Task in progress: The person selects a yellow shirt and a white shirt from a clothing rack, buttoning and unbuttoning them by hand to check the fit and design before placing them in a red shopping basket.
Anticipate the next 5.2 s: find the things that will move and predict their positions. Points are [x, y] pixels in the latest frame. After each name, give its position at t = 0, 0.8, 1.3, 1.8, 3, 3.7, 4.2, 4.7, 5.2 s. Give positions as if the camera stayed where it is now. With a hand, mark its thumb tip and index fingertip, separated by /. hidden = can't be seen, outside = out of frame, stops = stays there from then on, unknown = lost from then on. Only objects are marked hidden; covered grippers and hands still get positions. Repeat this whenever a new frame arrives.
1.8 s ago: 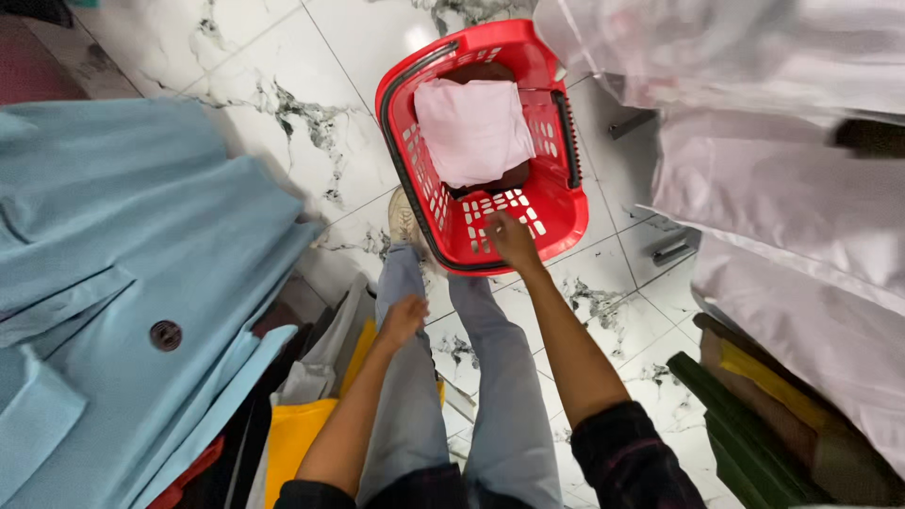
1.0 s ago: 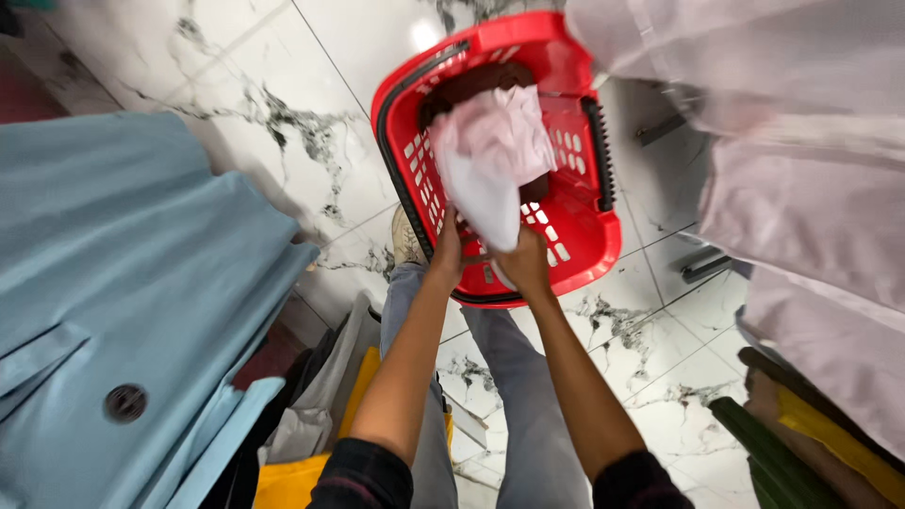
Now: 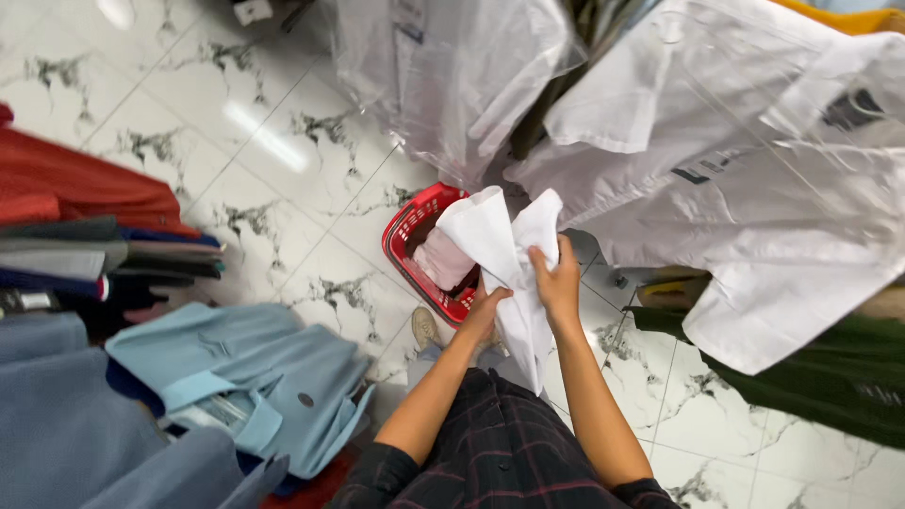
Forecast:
white short-sleeved shirt: [509, 262] [619, 271] [679, 308] [701, 289] [602, 191] [603, 190] [603, 194] [595, 205] [617, 213]
clear plastic hanger: [756, 127] [756, 127] [756, 127] [756, 127] [767, 117] [797, 265] [659, 228] [669, 223] [677, 229]
left hand: [514, 287]/[495, 264] [670, 264]/[658, 246] [749, 257]/[713, 263] [701, 232]/[677, 226] [681, 121]/[658, 123] [662, 94]/[645, 104] [693, 188]/[682, 178] [665, 210]/[670, 201] [669, 171]/[681, 168]
right hand: [529, 250]/[546, 235] [659, 267]/[668, 252] [684, 290]/[725, 290] [804, 282]/[802, 267] [833, 164]/[869, 143] [824, 292]/[834, 287] [677, 265]/[680, 263] [651, 248]/[652, 247] [676, 275]/[678, 289]

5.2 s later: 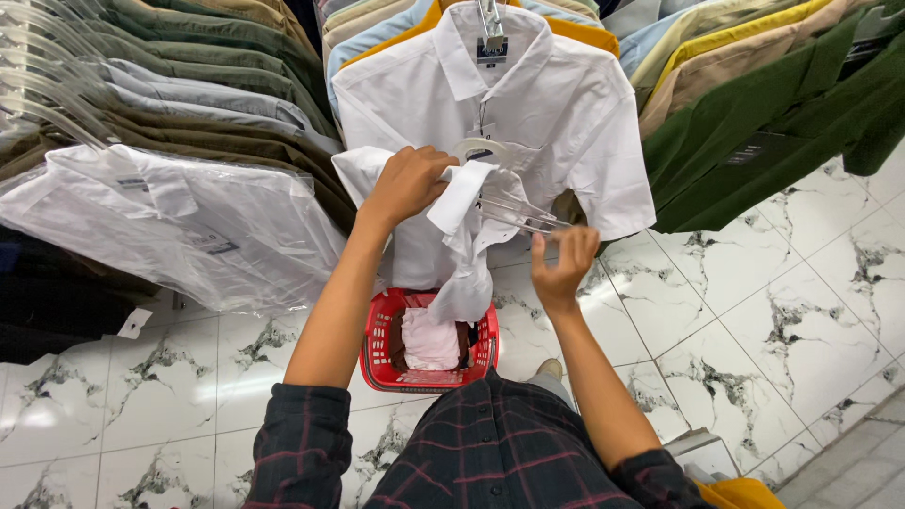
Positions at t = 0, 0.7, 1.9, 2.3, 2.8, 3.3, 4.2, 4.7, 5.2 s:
white short-sleeved shirt: [452, 233] [488, 234] [514, 205] [513, 213] [502, 182] [488, 154] [485, 158] stops
clear plastic hanger: [502, 202] [478, 167] [520, 143] [525, 102] [504, 34] [476, 35] [471, 59] stops
left hand: [448, 183]/[451, 176] [437, 184]/[440, 185] [488, 169]/[498, 157] [438, 155]/[435, 146] [444, 103]/[417, 106] [419, 107]/[397, 93] [461, 170]/[453, 170] [464, 190]/[453, 181] [465, 196]/[461, 193]
right hand: [525, 232]/[537, 239] [580, 198]/[579, 198] [564, 179]/[555, 163] [571, 154]/[568, 130] [539, 92]/[537, 78] [518, 88]/[516, 54] [472, 192]/[475, 169] [461, 183]/[484, 171] [472, 190]/[475, 186]

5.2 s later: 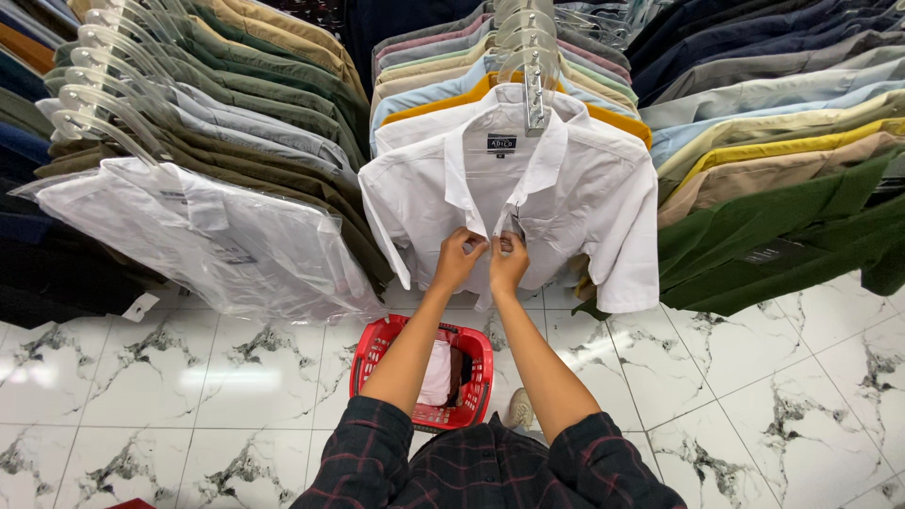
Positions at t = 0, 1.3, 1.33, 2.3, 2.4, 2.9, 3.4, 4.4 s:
right hand: [494, 237]/[498, 234] [495, 254]/[496, 244] [496, 254]/[496, 245] [493, 250]/[495, 247] [493, 251]/[495, 248] [498, 249]/[499, 246] [508, 235]/[524, 212] [508, 243]/[505, 240]

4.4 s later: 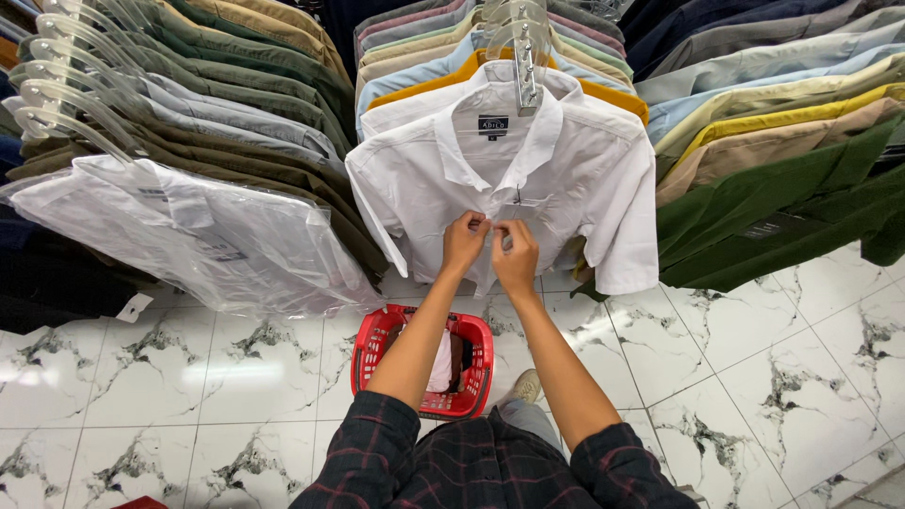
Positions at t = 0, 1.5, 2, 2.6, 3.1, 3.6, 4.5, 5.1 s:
left hand: [487, 222]/[485, 220] [487, 178]/[474, 175] [490, 191]/[483, 191] [493, 199]/[493, 192] [492, 202]/[493, 195] [494, 203]/[478, 191] [490, 181]/[485, 179] [495, 173]/[493, 170]
right hand: [504, 224]/[501, 221] [503, 191]/[506, 191] [498, 194]/[499, 192] [497, 203]/[496, 198] [500, 213]/[496, 200] [494, 209]/[499, 204] [510, 178]/[518, 170] [498, 173]/[508, 171]

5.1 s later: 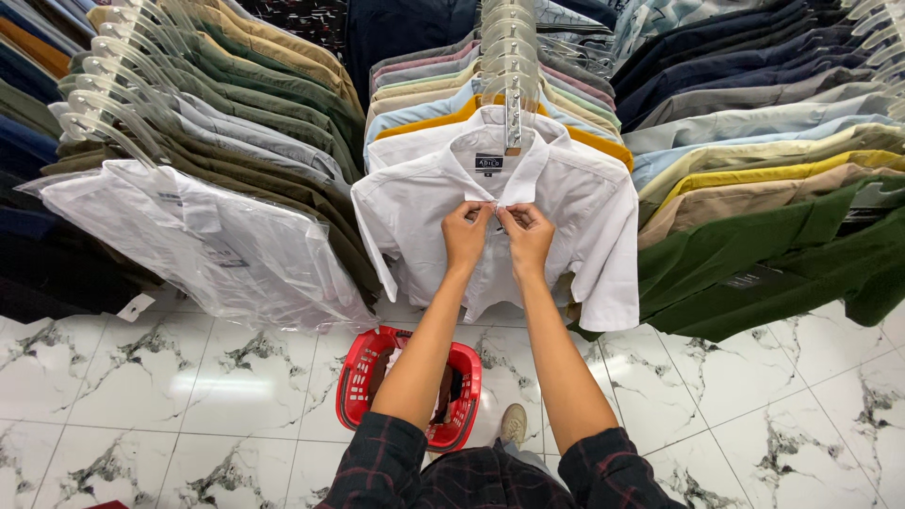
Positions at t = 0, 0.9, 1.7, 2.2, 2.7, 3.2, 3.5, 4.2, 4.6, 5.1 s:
white short-sleeved shirt: [493, 230] [495, 230] [492, 235] [492, 236] [494, 237] [493, 235] [496, 234] [498, 233] [505, 241] [517, 257]
left hand: [493, 207]/[491, 204] [494, 210]/[492, 204] [487, 208]/[491, 213] [493, 209]/[487, 211] [495, 198]/[491, 203] [486, 204]/[473, 202] [491, 222]/[484, 233] [587, 201]/[606, 176] [622, 230]/[624, 212] [647, 251]/[648, 240]
right hand: [496, 207]/[505, 207] [503, 212]/[503, 205] [495, 209]/[513, 204] [502, 210]/[517, 210] [499, 206]/[513, 212] [495, 205]/[512, 207] [547, 210]/[557, 202] [606, 212]/[628, 188] [609, 239]/[619, 233] [633, 287]/[654, 307]

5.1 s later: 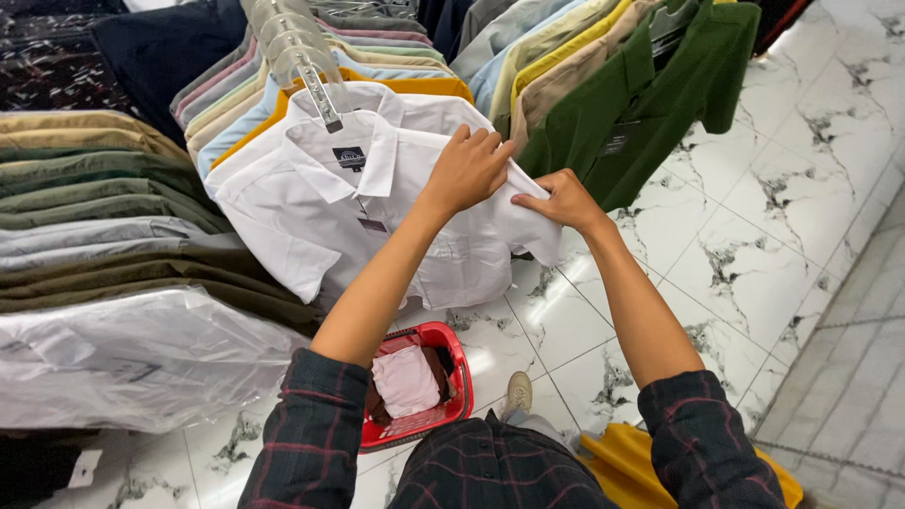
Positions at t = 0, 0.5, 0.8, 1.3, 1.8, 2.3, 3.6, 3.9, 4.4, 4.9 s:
white short-sleeved shirt: [396, 226] [390, 237] [386, 245] [364, 226] [381, 216] [400, 210] [396, 222] [387, 215] [387, 215] [381, 211]
left hand: [507, 162]/[502, 152] [524, 185]/[494, 168] [515, 180]/[489, 171] [396, 208]/[403, 204] [255, 215]/[218, 217] [263, 275]/[259, 267] [225, 401]/[223, 418] [297, 379]/[300, 388] [365, 245]/[355, 237] [297, 250]/[290, 251]
right hand: [516, 201]/[541, 208] [546, 232]/[567, 247] [579, 242]/[591, 254] [570, 247]/[558, 246] [288, 214]/[276, 212] [258, 245]/[240, 242] [258, 265]/[254, 268] [337, 257]/[332, 263] [435, 222]/[428, 210] [470, 187]/[460, 181]

